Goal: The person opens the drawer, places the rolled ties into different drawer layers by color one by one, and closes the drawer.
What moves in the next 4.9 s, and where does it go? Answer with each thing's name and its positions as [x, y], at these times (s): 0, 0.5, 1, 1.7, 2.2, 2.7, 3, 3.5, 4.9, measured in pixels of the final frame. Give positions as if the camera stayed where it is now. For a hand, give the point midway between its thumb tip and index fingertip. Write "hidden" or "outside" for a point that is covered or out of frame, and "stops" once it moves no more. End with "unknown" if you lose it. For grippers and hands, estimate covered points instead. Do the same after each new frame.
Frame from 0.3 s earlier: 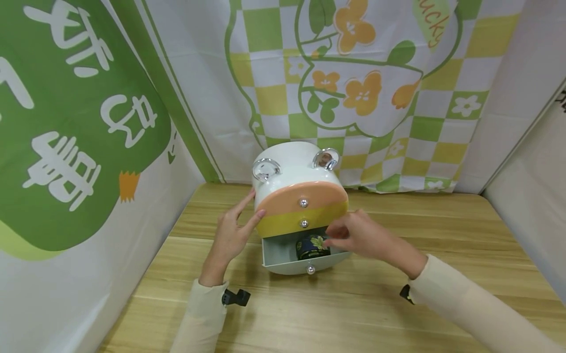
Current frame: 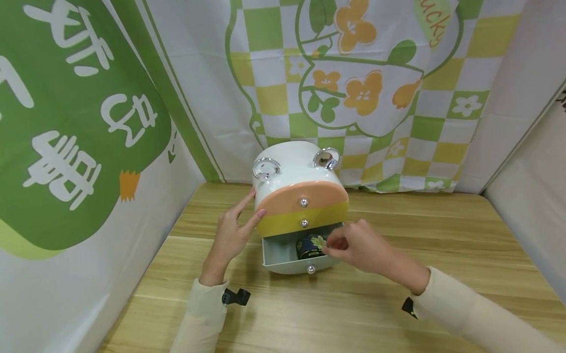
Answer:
right hand: [316, 251] [312, 276] [306, 275] [301, 276] [301, 274] [302, 272] [302, 270] [301, 264] unknown

